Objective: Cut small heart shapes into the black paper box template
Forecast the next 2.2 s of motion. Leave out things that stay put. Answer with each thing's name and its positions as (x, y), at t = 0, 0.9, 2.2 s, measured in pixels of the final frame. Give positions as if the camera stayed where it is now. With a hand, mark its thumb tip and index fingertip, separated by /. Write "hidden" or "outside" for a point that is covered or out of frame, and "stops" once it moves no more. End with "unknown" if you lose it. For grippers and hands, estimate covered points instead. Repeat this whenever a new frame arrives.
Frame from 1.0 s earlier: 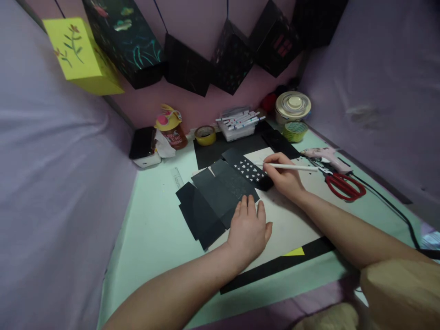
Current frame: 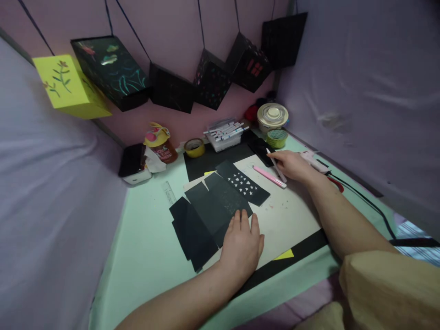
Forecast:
black paper box template: (214, 210) (214, 210) (223, 217)
pink craft knife: (269, 177) (265, 172) (274, 163)
left hand: (260, 235)/(254, 215) (261, 235)/(254, 215) (246, 224)/(228, 202)
right hand: (280, 162)/(266, 156) (261, 174)/(254, 166) (260, 165)/(260, 162)

